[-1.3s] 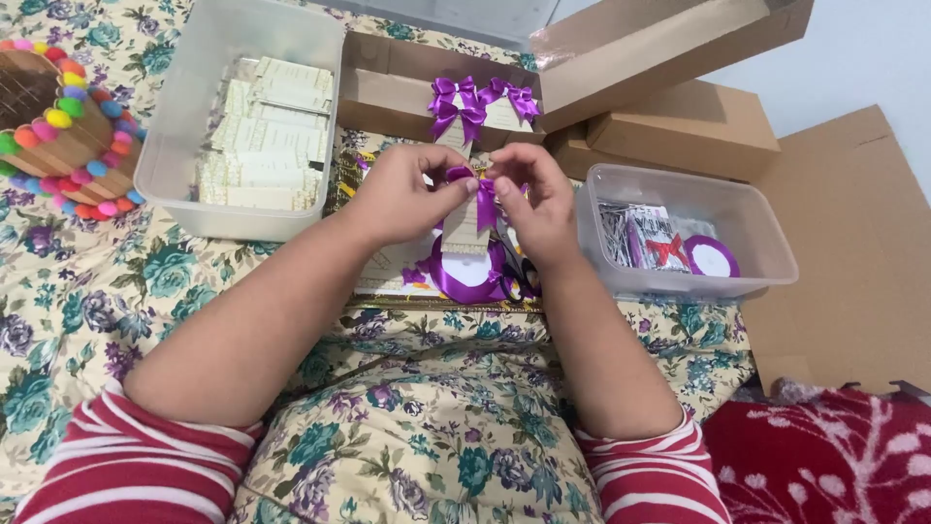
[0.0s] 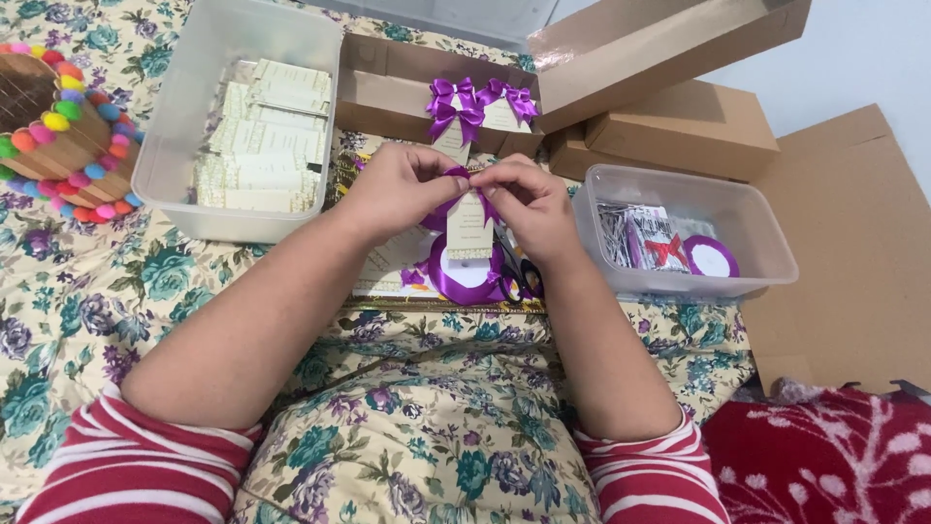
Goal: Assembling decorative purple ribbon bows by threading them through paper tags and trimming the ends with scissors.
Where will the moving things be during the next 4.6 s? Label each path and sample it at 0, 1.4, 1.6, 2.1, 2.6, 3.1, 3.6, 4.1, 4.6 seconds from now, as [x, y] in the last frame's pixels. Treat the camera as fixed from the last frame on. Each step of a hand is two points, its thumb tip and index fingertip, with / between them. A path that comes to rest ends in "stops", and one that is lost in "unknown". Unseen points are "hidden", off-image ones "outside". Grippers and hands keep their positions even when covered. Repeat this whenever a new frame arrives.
left hand: [459, 190]/[466, 190] [460, 195]/[466, 192] [459, 196]/[466, 192] [458, 192]/[466, 188] [459, 194]/[468, 189] [465, 186]/[465, 182] [464, 192]/[473, 172] [465, 193]/[463, 194] [457, 191]/[463, 189]

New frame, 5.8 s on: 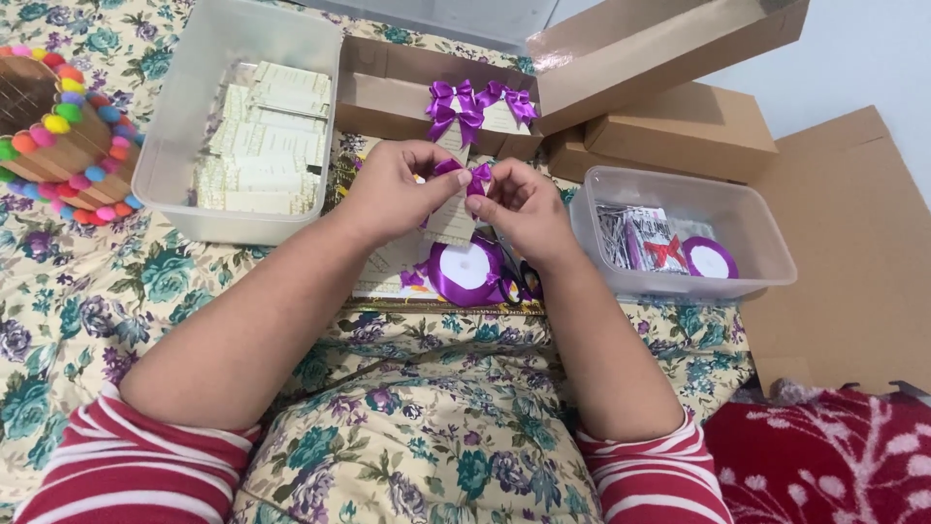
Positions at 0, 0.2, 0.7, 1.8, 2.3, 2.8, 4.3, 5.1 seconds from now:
purple bow with paper tag: [457, 202] [457, 202] [469, 194] [500, 87] [500, 129] [509, 64] [508, 102] [497, 104]
left hand: [456, 182]/[461, 182] [457, 181]/[460, 181] [456, 181]/[457, 181] [449, 204]/[448, 206] [449, 201]/[446, 204] [450, 203]/[445, 204] [448, 203]/[445, 205] [441, 178]/[447, 196]
right hand: [464, 201]/[479, 191] [469, 201]/[481, 191] [486, 186]/[495, 183] [523, 79]/[525, 66] [531, 136]/[523, 130] [549, 63]/[546, 55] [542, 110]/[525, 84] [520, 116]/[522, 111]

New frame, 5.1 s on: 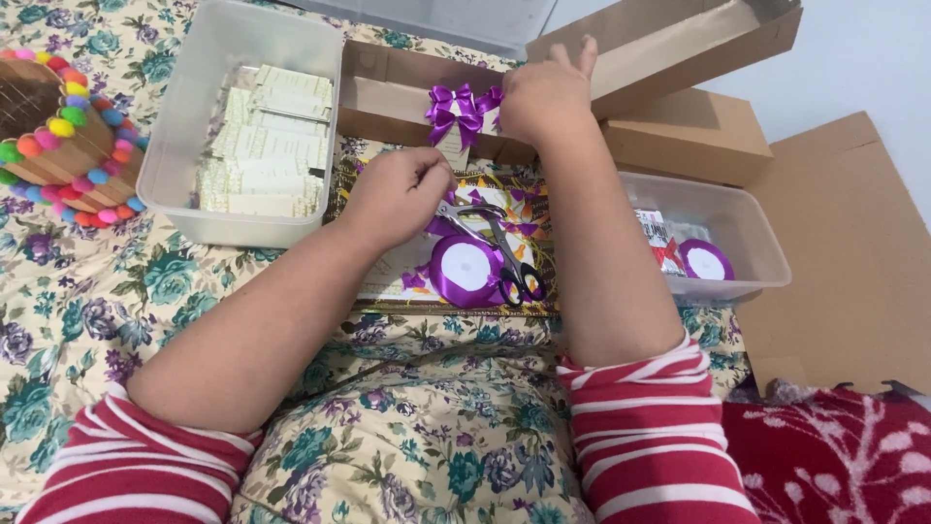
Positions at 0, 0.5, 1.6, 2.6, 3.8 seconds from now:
purple ribbon strip: hidden hidden [466, 173] [498, 149] [467, 176]
left hand: [440, 176]/[447, 194] [426, 147]/[448, 172] [442, 149]/[461, 152] [474, 194]/[479, 181] [466, 189]/[452, 134]
right hand: [518, 114]/[520, 108] [460, 244]/[453, 226] [464, 198]/[450, 192] [510, 126]/[595, 71] [482, 155]/[488, 146]

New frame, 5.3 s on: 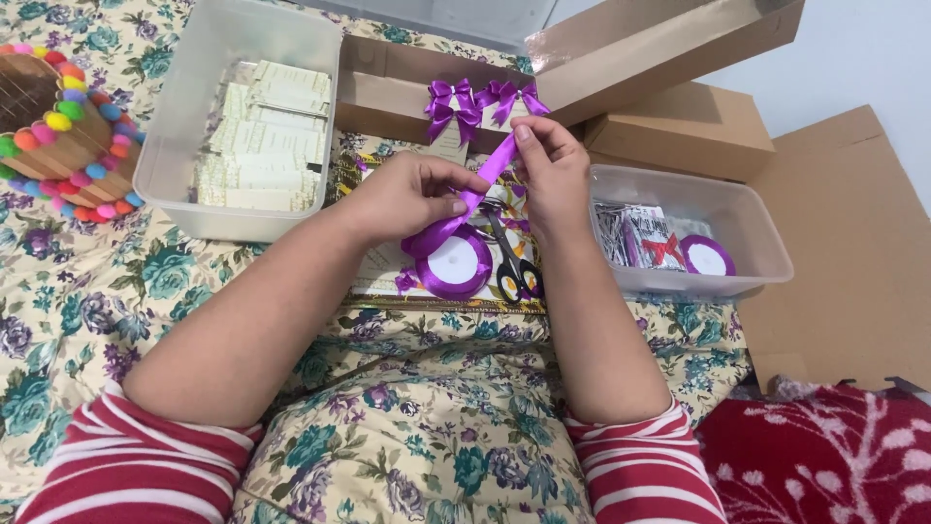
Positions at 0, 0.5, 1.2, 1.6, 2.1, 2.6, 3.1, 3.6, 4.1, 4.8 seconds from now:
left hand: [461, 212]/[481, 191] [456, 213]/[479, 198] [456, 226]/[475, 202] [453, 221]/[476, 194] [453, 223]/[474, 210] [456, 223]/[477, 213] [454, 229]/[477, 201] stops
right hand: [520, 127]/[516, 120] [517, 131]/[510, 126] [514, 131]/[508, 124] [520, 129]/[514, 123] [521, 128]/[532, 110] stops

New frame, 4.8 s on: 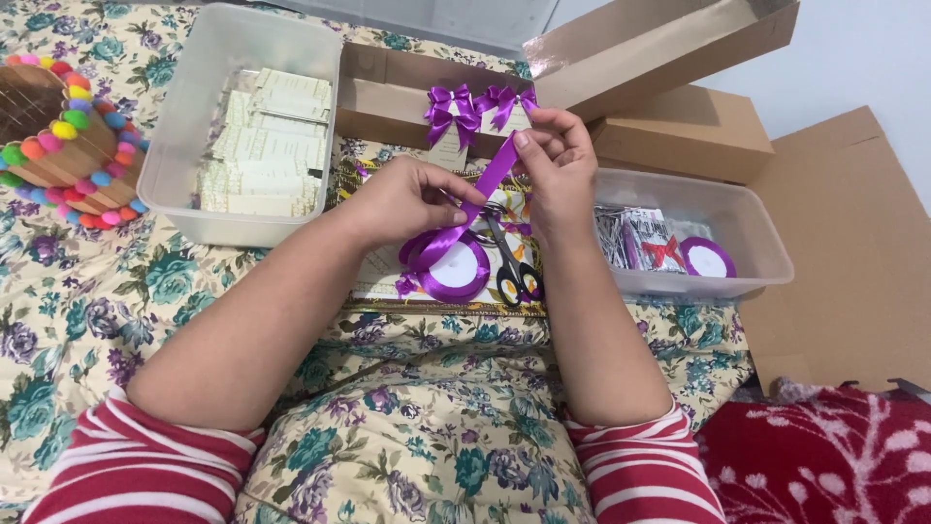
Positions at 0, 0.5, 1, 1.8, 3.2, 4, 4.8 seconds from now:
black-handled scissors: [508, 258] [508, 258] [508, 258] [508, 258] [546, 284] [530, 285] [514, 281]
purple ribbon strip: [493, 172] [493, 175] [496, 174] [492, 147] [499, 139] [510, 176] [513, 189]
left hand: [457, 227]/[475, 203] [454, 226]/[474, 205] [453, 228]/[475, 208] [461, 212]/[480, 185] [464, 215]/[486, 174] [461, 245]/[490, 210] [456, 258]/[487, 224]
right hand: [517, 134]/[536, 115] [512, 138]/[538, 110] [517, 135]/[544, 109] [534, 151]/[532, 124] [559, 311]/[572, 270] [531, 325]/[521, 293] [527, 317]/[505, 298]

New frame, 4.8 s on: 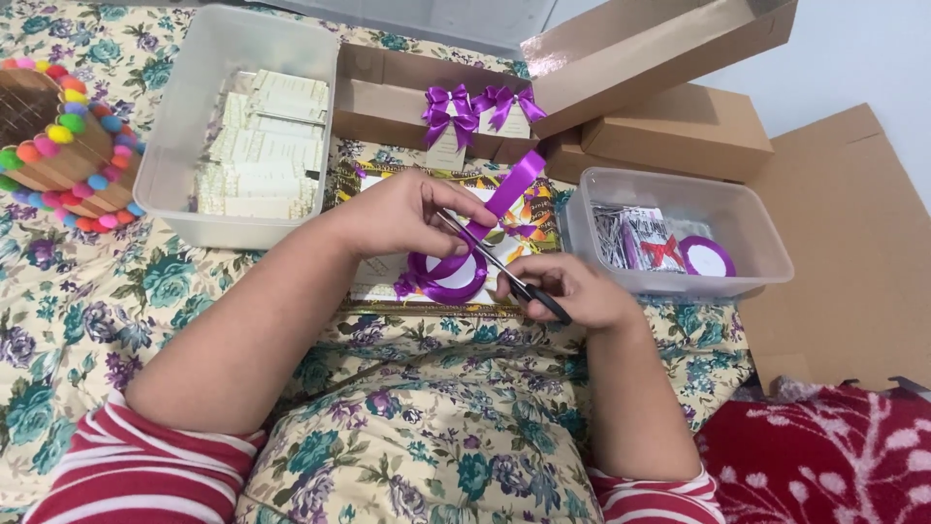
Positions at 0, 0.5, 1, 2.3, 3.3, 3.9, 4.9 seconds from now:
black-handled scissors: [512, 278] [508, 280] [500, 279] [497, 169] [494, 182] [569, 147] [522, 163]
purple ribbon strip: [511, 186] [514, 191] [510, 203] [466, 162] [453, 187] [477, 161] [460, 191]
left hand: [454, 256]/[485, 222] [452, 262]/[485, 228] [454, 264]/[487, 229] [437, 162]/[472, 127] [440, 153]/[436, 142] [438, 148]/[427, 141] [477, 202]/[477, 193]
right hand: [525, 314]/[503, 295] [520, 321]/[499, 297] [509, 316]/[493, 297] [470, 211]/[482, 176] [472, 228]/[482, 192] [518, 168]/[550, 146] [485, 195]/[503, 165]

